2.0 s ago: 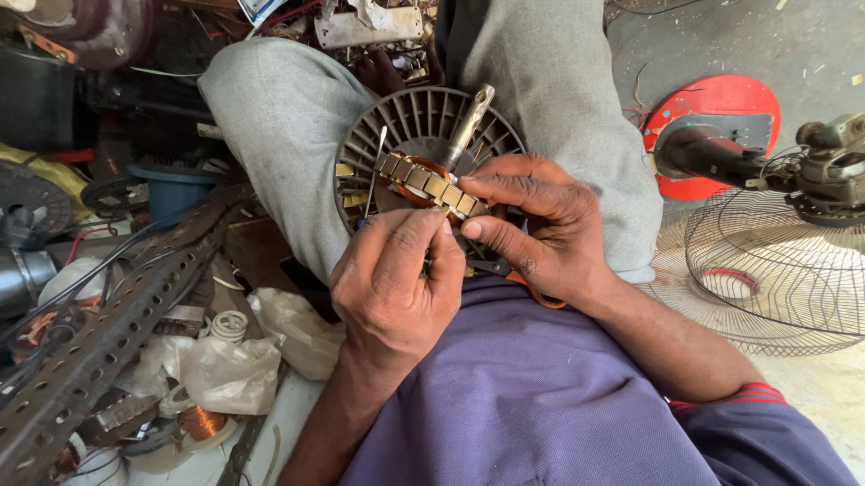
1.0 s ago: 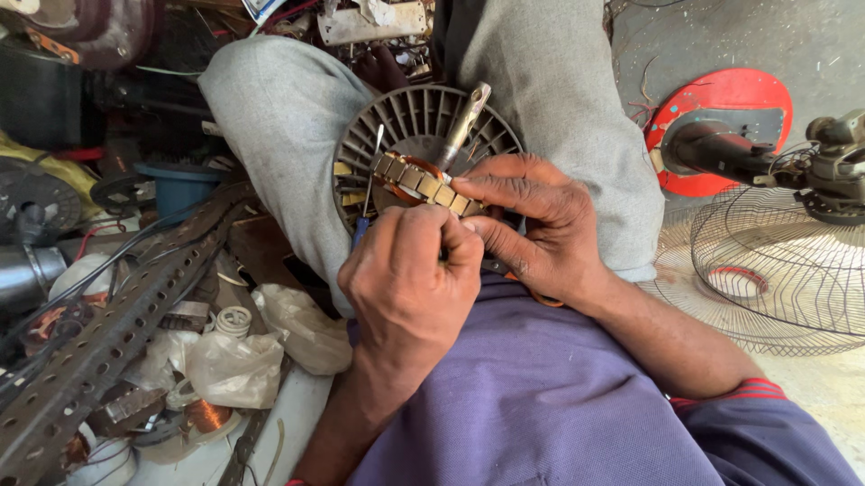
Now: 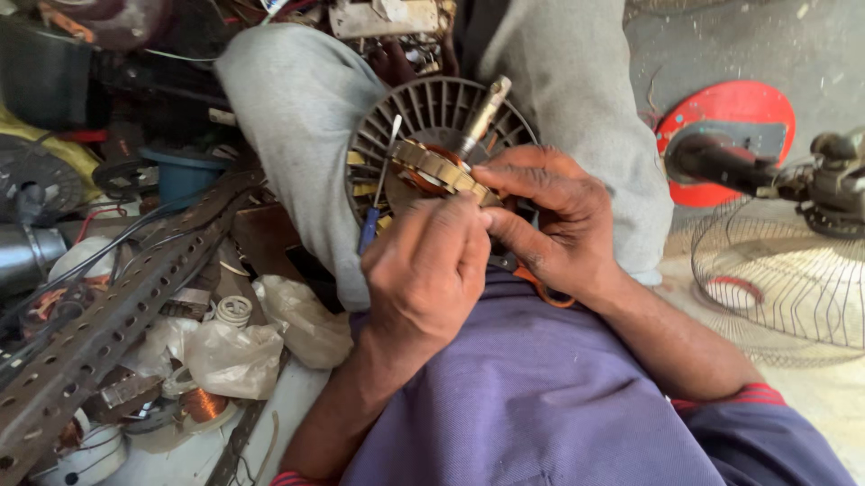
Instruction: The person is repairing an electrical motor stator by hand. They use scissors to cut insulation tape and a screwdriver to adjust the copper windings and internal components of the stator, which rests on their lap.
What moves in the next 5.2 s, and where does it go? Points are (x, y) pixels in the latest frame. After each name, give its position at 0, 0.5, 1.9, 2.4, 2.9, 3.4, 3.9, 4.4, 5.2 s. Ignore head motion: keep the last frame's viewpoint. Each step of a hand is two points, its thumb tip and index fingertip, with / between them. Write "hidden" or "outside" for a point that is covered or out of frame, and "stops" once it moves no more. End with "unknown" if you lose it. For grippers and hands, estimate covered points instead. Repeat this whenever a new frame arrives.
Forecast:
motor stator with copper windings and shaft: (443, 173) (417, 193) (402, 186) (401, 183) (407, 182) (432, 184) (429, 200) stops
orange-handled scissors: (532, 279) (532, 279) (532, 279) (532, 279) (532, 279) (532, 279) (532, 279) (527, 275) (498, 286)
small yellow insulation piece: hidden hidden hidden hidden hidden (331, 231) hidden hidden (384, 253)
left hand: (469, 208)/(465, 197) (410, 242)/(408, 218) (390, 226)/(385, 211) (398, 216)/(390, 202) (398, 224)/(388, 197) (322, 217)/(309, 216) (375, 251)/(375, 231) (375, 250)/(375, 235) (377, 255)/(371, 238)
right hand: (483, 224)/(484, 177) (450, 234)/(453, 182) (430, 237)/(431, 178) (428, 232)/(427, 173) (433, 234)/(431, 174) (463, 234)/(477, 176) (501, 273)/(502, 239) (525, 318)/(491, 277) (493, 321)/(463, 274)

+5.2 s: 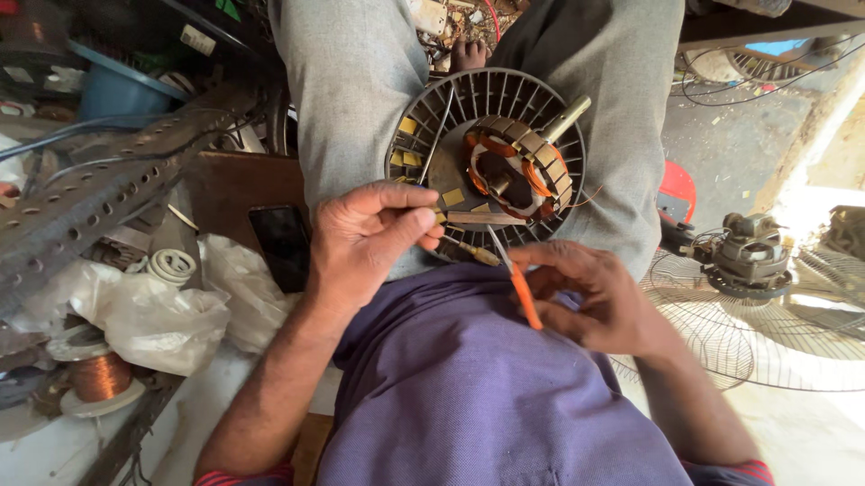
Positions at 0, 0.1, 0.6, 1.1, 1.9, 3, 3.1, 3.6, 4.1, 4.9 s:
motor stator with copper windings and shaft: (519, 167) (519, 167) (519, 167) (519, 167) (519, 167) (509, 145) (509, 145) (507, 145) (512, 155) (520, 150)
orange-handled scissors: (518, 281) (505, 281) (496, 285) hidden hidden (540, 270) stops
small yellow insulation piece: (439, 216) (452, 229) (457, 234) (526, 271) (525, 253) (503, 128) (504, 124) hidden hidden hidden
left hand: (430, 217)/(429, 196) (441, 224)/(430, 193) (444, 237)/(426, 191) (514, 287)/(523, 269) (524, 249)/(521, 234) (494, 145)/(497, 120) (494, 142)/(498, 118) (505, 140)/(505, 112) (508, 140)/(516, 110) (425, 156)/(424, 150)
right hand: (533, 311)/(513, 256) (513, 314)/(499, 253) (508, 310)/(491, 251) (534, 290)/(520, 259) (535, 264)/(539, 250) (536, 178)/(540, 123) (534, 178)/(538, 123) (533, 177)/(537, 119) (540, 184)/(536, 132) (557, 182)/(576, 144)

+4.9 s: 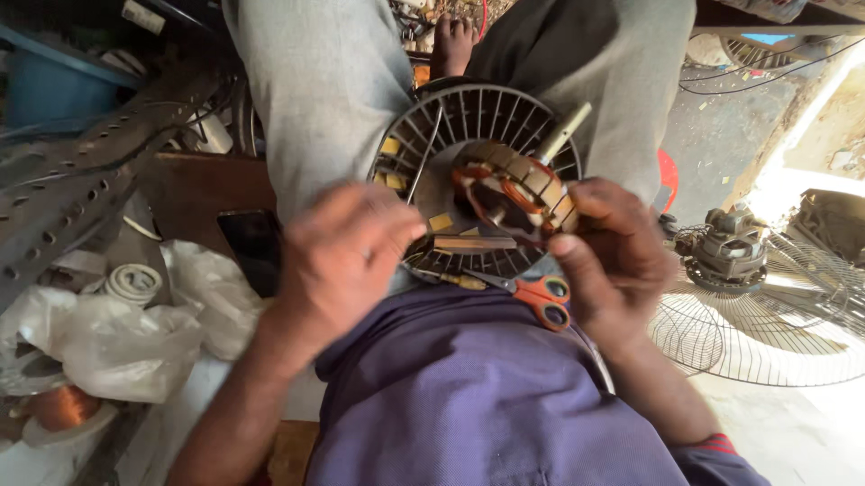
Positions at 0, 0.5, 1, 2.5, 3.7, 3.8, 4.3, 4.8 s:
motor stator with copper windings and shaft: (515, 189) (507, 208) (507, 208) (507, 208) (507, 208) (505, 202) stops
orange-handled scissors: (532, 294) (532, 294) (529, 313) hidden (537, 282) stops
small yellow insulation piece: (441, 221) (447, 243) (454, 268) (520, 303) (498, 190) (506, 180) (511, 183) hidden
left hand: (417, 211)/(416, 206) (441, 255)/(438, 258) (441, 272)/(442, 262) (508, 321)/(508, 306) (492, 207)/(496, 184) (489, 196)/(497, 170) (502, 207)/(514, 178) (504, 200)/(516, 173)
right hand: (555, 239)/(577, 200) (552, 318)/(559, 282) (554, 341)/(526, 298) (531, 321)/(535, 291) (545, 244)/(569, 190) (535, 235)/(553, 172) (536, 234)/(540, 166) (536, 230)/(535, 165)

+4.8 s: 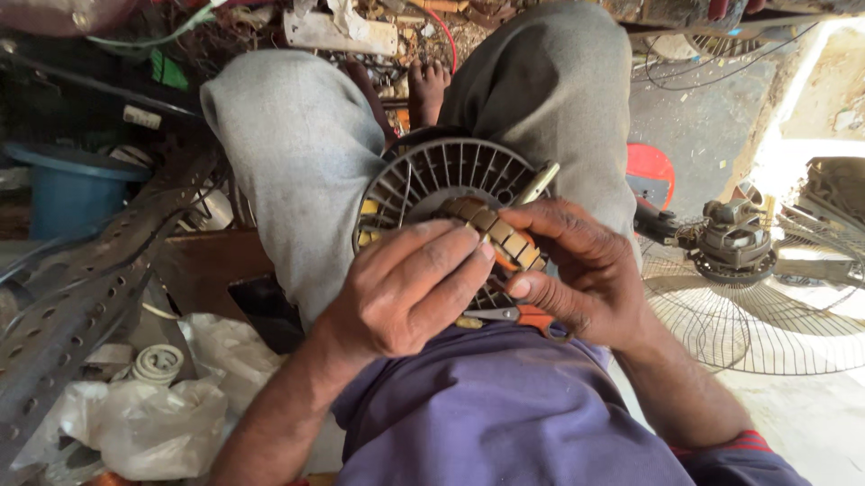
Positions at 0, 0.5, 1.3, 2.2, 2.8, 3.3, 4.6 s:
motor stator with copper windings and shaft: (492, 235) (499, 237) (493, 243) (491, 247) (493, 248) (492, 248) (513, 259)
small yellow insulation piece: hidden hidden (474, 261) (501, 263) (505, 262) hidden hidden
left hand: (479, 272)/(485, 250) (476, 284)/(485, 251) (461, 267)/(462, 262) (487, 281)/(495, 268) (497, 303)/(497, 270) (528, 304)/(515, 269) (490, 253)/(477, 245)
right hand: (518, 288)/(510, 221) (529, 295)/(515, 224) (516, 297)/(517, 231) (524, 309)/(520, 239) (527, 312)/(523, 239) (530, 310)/(522, 240) (530, 321)/(543, 247)

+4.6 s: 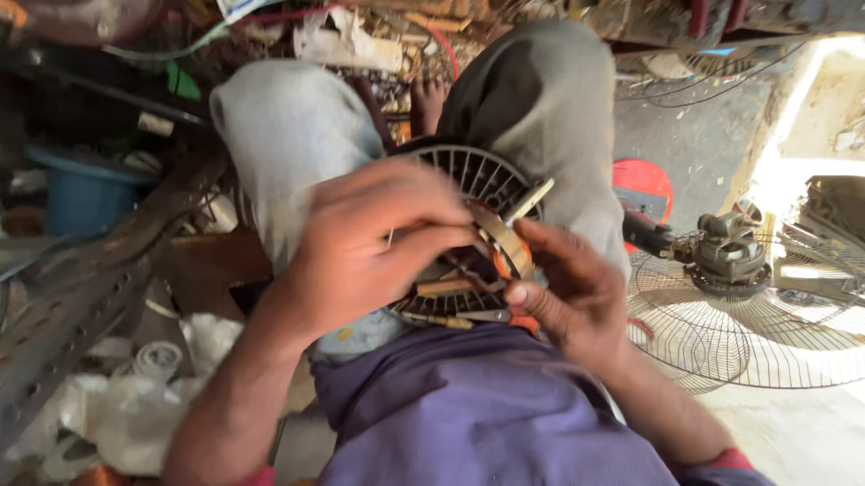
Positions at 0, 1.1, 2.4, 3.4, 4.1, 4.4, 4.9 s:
motor stator with copper windings and shaft: (497, 243) (481, 252) stops
orange-handled scissors: (516, 320) (518, 327) (511, 354) (470, 364) (532, 344) stops
small yellow insulation piece: hidden hidden (409, 326) (441, 332) (492, 368) (509, 357) (521, 348)
left hand: (467, 218)/(453, 208) (384, 298)/(379, 278) (396, 326)/(395, 311) (427, 332)/(390, 295) (480, 371)/(475, 363) (503, 371)/(499, 359) (523, 356)/(514, 345)
right hand: (511, 296)/(522, 227) (545, 339)/(538, 316) (528, 376)/(504, 333) (478, 397)/(457, 341) (514, 388)/(505, 347) (515, 364)/(516, 338) (524, 350)/(527, 337)

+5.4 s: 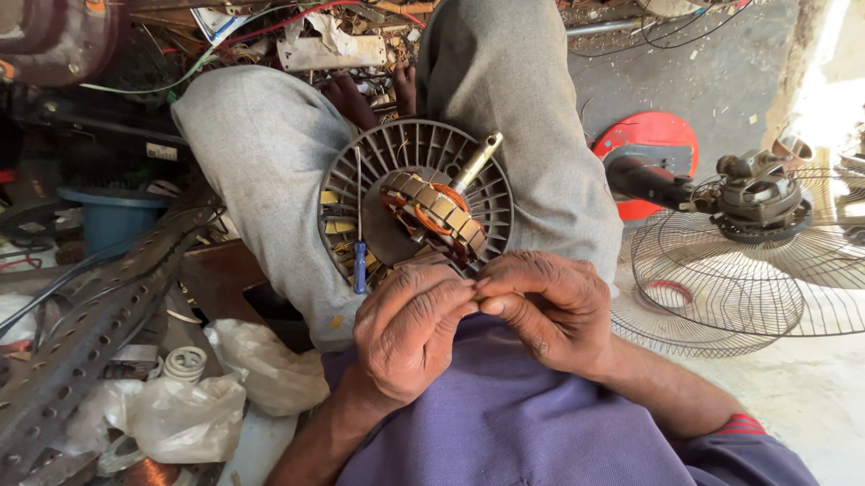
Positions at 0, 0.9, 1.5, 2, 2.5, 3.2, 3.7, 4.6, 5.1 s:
motor stator with copper windings and shaft: (434, 213) (434, 213) (442, 209) (442, 210) (439, 212) (439, 212) (444, 212) (448, 226) (442, 227)
small yellow insulation piece: (477, 293) (444, 241) (423, 205) (421, 200) hidden hidden hidden hidden hidden
left hand: (478, 297)/(465, 280) (444, 258)/(439, 244) (415, 214)/(409, 200) (412, 209)/(406, 199) (423, 211)/(413, 205) (411, 224)/(421, 200) (406, 220)/(407, 197) (366, 259)/(362, 254) (378, 277)/(365, 273)
right hand: (487, 303)/(489, 285) (502, 271)/(506, 235) (463, 251)/(450, 182) (464, 254)/(451, 184) (462, 257)/(449, 186) (470, 268)/(456, 187) (473, 265)/(453, 191) (485, 286)/(475, 221) (488, 277)/(483, 229)

